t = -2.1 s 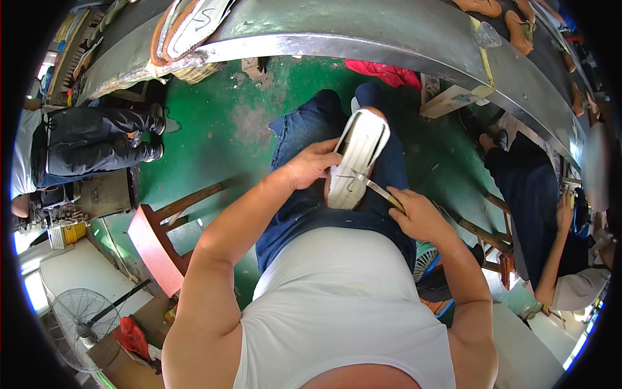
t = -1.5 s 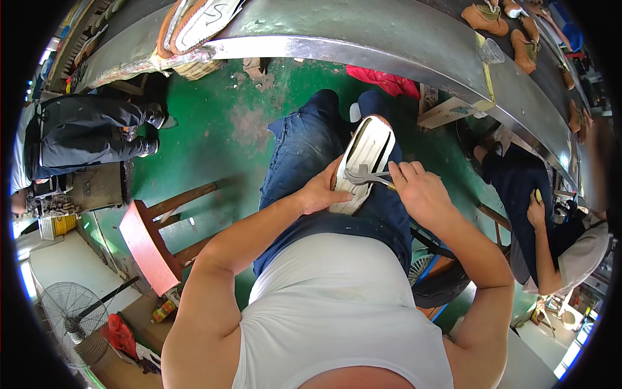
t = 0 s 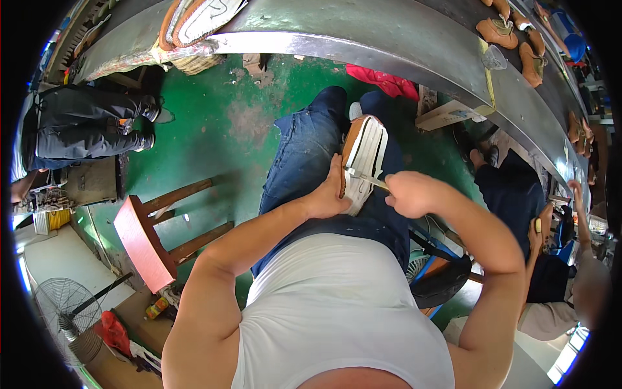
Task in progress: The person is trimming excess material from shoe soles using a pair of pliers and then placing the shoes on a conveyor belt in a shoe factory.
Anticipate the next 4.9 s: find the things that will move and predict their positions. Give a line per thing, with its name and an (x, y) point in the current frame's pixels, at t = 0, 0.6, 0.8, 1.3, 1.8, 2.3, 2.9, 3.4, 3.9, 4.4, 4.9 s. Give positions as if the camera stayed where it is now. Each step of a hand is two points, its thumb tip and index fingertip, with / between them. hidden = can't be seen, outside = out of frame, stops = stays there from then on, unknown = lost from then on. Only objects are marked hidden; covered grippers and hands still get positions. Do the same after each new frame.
metal lasting pliers: (371, 180) (375, 177) (378, 170) (381, 165) (384, 141) (370, 176) (405, 186) (387, 178) (372, 174) (399, 159) (401, 158)
tan shoe with white bottom: (363, 163) (363, 154) (365, 153) (366, 152) (366, 156) (367, 157) (375, 132) (360, 169) stops
left hand: (352, 198)/(342, 160) (337, 144)/(344, 146) (339, 144)/(345, 145) (354, 157)/(357, 132) (362, 170)/(366, 145) (352, 180)/(341, 150) (390, 114)/(379, 84) (347, 142)/(359, 148) (351, 149)/(355, 143) (369, 152)/(362, 144) (371, 155)/(362, 145)
right hand: (392, 202)/(399, 196) (385, 198)/(386, 181) (388, 189)/(391, 169) (379, 183)/(381, 180) (384, 151)/(394, 160) (376, 187)/(383, 193) (398, 205)/(395, 199) (397, 197)/(399, 172) (374, 194)/(380, 193) (397, 173)/(394, 184) (401, 176)/(404, 183)

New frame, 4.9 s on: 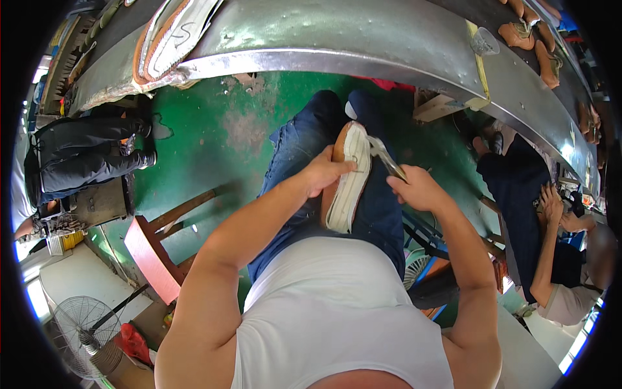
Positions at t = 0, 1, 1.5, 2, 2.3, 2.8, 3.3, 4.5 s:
metal lasting pliers: (389, 161) (364, 228) (383, 199) (394, 190) (389, 177) (393, 177) (389, 180) (367, 171)
tan shoe with white bottom: (346, 176) (347, 175) (348, 173) (317, 135) outside stops
tan shoe with white bottom: (181, 34) (181, 34) (181, 34) (181, 34) (181, 34) (181, 34) (256, 67) (335, 176)
left hand: (356, 162)/(348, 150) (353, 186)/(339, 151) (349, 203)/(324, 165) (300, 163)/(310, 121) outside outside (260, 16)/(258, 3) (336, 165)/(336, 117)
right hand: (389, 182)/(394, 187) (380, 238)/(382, 230) (387, 223)/(392, 227) (394, 199)/(385, 207) (394, 190)/(383, 198) (399, 184)/(383, 194) (390, 192)/(380, 196) (368, 194)/(364, 191)

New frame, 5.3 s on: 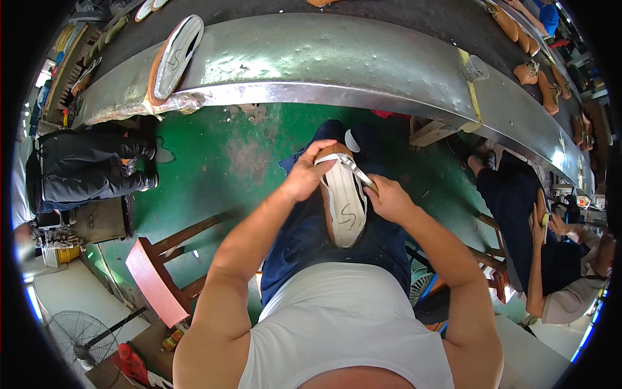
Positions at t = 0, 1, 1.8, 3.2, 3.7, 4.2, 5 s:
metal lasting pliers: (361, 175) (369, 255) hidden (368, 250) (363, 247) (399, 240) (368, 225)
tan shoe with white bottom: (343, 196) (354, 186) (367, 224) (367, 159) (345, 196) (353, 204) (361, 197)
left hand: (336, 160)/(336, 142) (358, 167)/(351, 129) (364, 196)/(378, 200) (371, 182)/(359, 141) (332, 184)/(332, 185) (338, 229)/(343, 197) (334, 195)/(335, 188)
right hand: (367, 189)/(368, 182) (386, 247)/(391, 230) (380, 206)/(362, 208) (381, 231)/(400, 197) (378, 255)/(379, 244) (406, 261)/(397, 253) (380, 238)/(384, 224)

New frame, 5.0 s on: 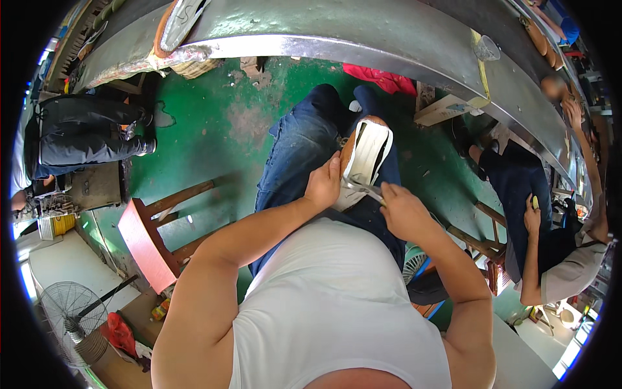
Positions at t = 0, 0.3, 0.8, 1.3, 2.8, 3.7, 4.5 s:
metal lasting pliers: (368, 191) (382, 174) (383, 153) (405, 185) (379, 163) (395, 170) (366, 190)
tan shoe with white bottom: (363, 163) (365, 163) (361, 166) (366, 150) (356, 170) (352, 165) (354, 165)
left hand: (336, 159)/(337, 154) (352, 175)/(358, 151) (348, 182)/(346, 154) (333, 178)/(342, 127) (342, 139)/(356, 152) (360, 143)/(359, 140) (363, 148)/(363, 146)
right hand: (380, 207)/(385, 193) (389, 192)/(395, 183) (385, 169)/(393, 170) (394, 204)/(392, 194) (387, 182)/(399, 184) (398, 178)/(389, 187) (379, 205)/(379, 184)

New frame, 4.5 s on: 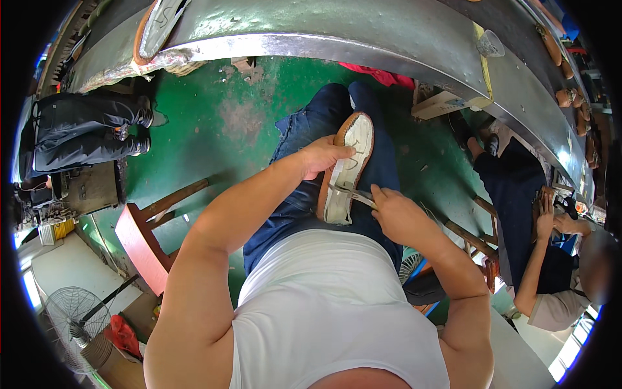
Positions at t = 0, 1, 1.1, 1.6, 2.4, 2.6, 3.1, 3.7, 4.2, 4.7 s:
metal lasting pliers: (358, 196) (359, 223) (359, 223) (379, 189) (393, 176) (391, 166) (385, 160) (382, 161) (379, 162) (381, 195)
tan shoe with white bottom: (346, 168) (350, 164) (350, 165) (352, 165) outside outside outside stops
tan shoe with white bottom: hidden hidden hidden hidden outside outside outside outside outside (296, 2)
left hand: (356, 150)/(356, 147) (350, 173)/(338, 140) (350, 174)/(338, 141) (344, 207)/(325, 163) outside outside outside outside outside outside
right hand: (372, 211)/(372, 189) (378, 237)/(382, 227) (377, 238)/(382, 230) (384, 215)/(387, 221) (400, 180)/(383, 193) (398, 169)/(381, 182) (392, 141)/(376, 157) (387, 135)/(371, 151) (387, 166)/(369, 179) (388, 198)/(371, 208)

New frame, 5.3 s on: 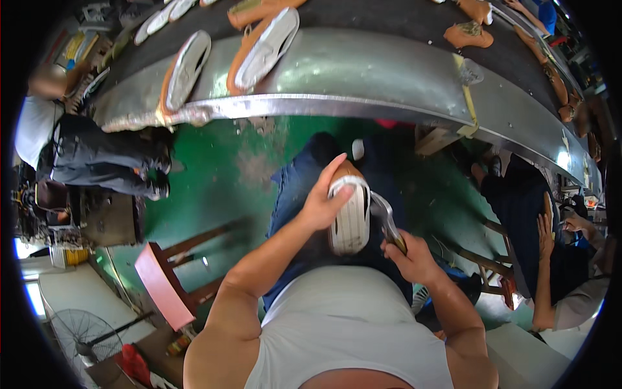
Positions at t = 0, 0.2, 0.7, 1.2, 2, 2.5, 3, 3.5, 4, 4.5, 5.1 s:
metal lasting pliers: (389, 224) (379, 214) (376, 201) (369, 194) (384, 171) (381, 224) (373, 226) (372, 226) (388, 204) (377, 183) (411, 216)
tan shoe with white bottom: (348, 207) (346, 213) (347, 209) (343, 205) (354, 206) (354, 208) (366, 207) (358, 198) (364, 197) (361, 200) (362, 178)
left hand: (350, 187)/(345, 157) (345, 184)/(344, 160) (346, 181)/(346, 159) (337, 172)/(337, 155) (358, 168)/(359, 157) (343, 204)/(346, 196) (348, 237)/(342, 201) (334, 198)/(336, 194) (357, 209)/(360, 185) (354, 216)/(349, 189) (353, 189)/(347, 145)
right hand: (389, 244)/(386, 233) (378, 239)/(374, 231) (376, 223)/(370, 223) (379, 213)/(384, 207) (381, 183)/(375, 181) (388, 244)/(391, 234) (393, 237)/(387, 216) (384, 243)/(383, 225) (395, 221)/(398, 217) (384, 198)/(392, 197) (401, 233)/(400, 224)

